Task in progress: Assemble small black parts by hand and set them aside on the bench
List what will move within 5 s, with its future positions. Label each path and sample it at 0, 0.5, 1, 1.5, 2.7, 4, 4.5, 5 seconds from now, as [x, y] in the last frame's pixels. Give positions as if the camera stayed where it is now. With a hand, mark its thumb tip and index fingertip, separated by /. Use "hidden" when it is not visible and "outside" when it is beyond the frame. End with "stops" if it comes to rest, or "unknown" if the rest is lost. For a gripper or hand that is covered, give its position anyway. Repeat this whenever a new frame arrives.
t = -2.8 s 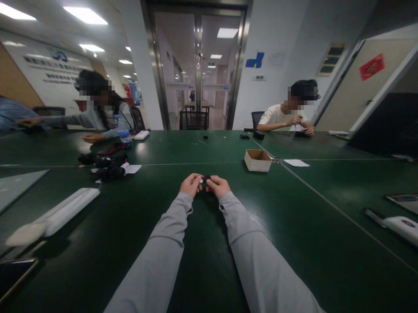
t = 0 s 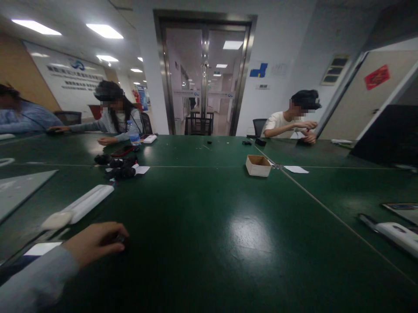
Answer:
small black part with metal tip: [121, 238] [207, 189] [209, 181] [208, 182] [209, 184] stops
left hand: [120, 242]/[126, 238] [203, 181]/[202, 178] [210, 184]/[208, 178] [209, 180]/[209, 177] [204, 178]/[202, 185] [204, 178]/[203, 187] stops

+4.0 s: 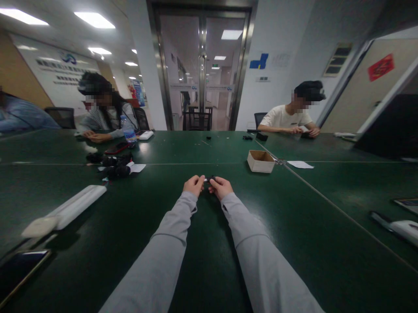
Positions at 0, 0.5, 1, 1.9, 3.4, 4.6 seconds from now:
left hand: [204, 176]/[202, 185] [202, 174]/[202, 188] [201, 174]/[202, 188] [208, 184]/[203, 179] [204, 178]/[203, 176] [204, 179]/[205, 177]

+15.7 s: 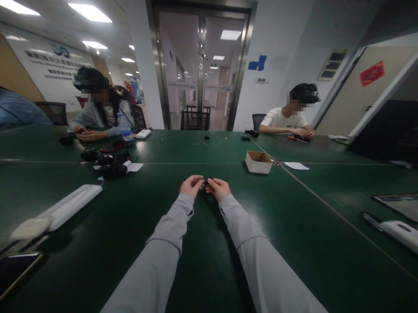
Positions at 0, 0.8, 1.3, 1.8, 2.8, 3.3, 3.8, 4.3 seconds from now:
left hand: [204, 180]/[203, 178] [204, 179]/[201, 184] [203, 177]/[202, 188] [202, 177]/[202, 189] [206, 182]/[203, 178] stops

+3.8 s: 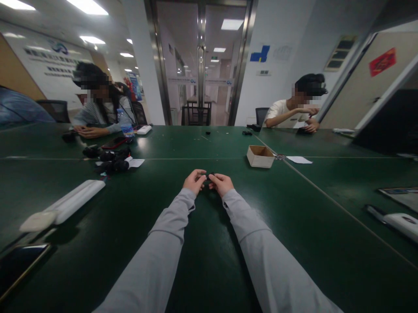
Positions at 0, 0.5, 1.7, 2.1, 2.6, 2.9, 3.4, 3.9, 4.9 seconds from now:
small black part with metal tip: [208, 179] [208, 179] [207, 179] [207, 179] [207, 179] [207, 179] [207, 180] [207, 179] [210, 197]
left hand: [206, 175]/[205, 173] [205, 175]/[206, 173] [204, 177]/[206, 174] [205, 176]/[207, 174] [205, 176]/[207, 176] [205, 178]/[207, 175] [205, 176]/[208, 176] [205, 177]/[207, 175] [211, 200]/[210, 191]
right hand: [208, 175]/[209, 179] [208, 175]/[209, 178] [208, 176]/[209, 178] [208, 176]/[209, 179] [208, 176]/[209, 178] [208, 176]/[208, 178] [207, 175]/[209, 179] [208, 176]/[210, 179] [208, 203]/[210, 198]

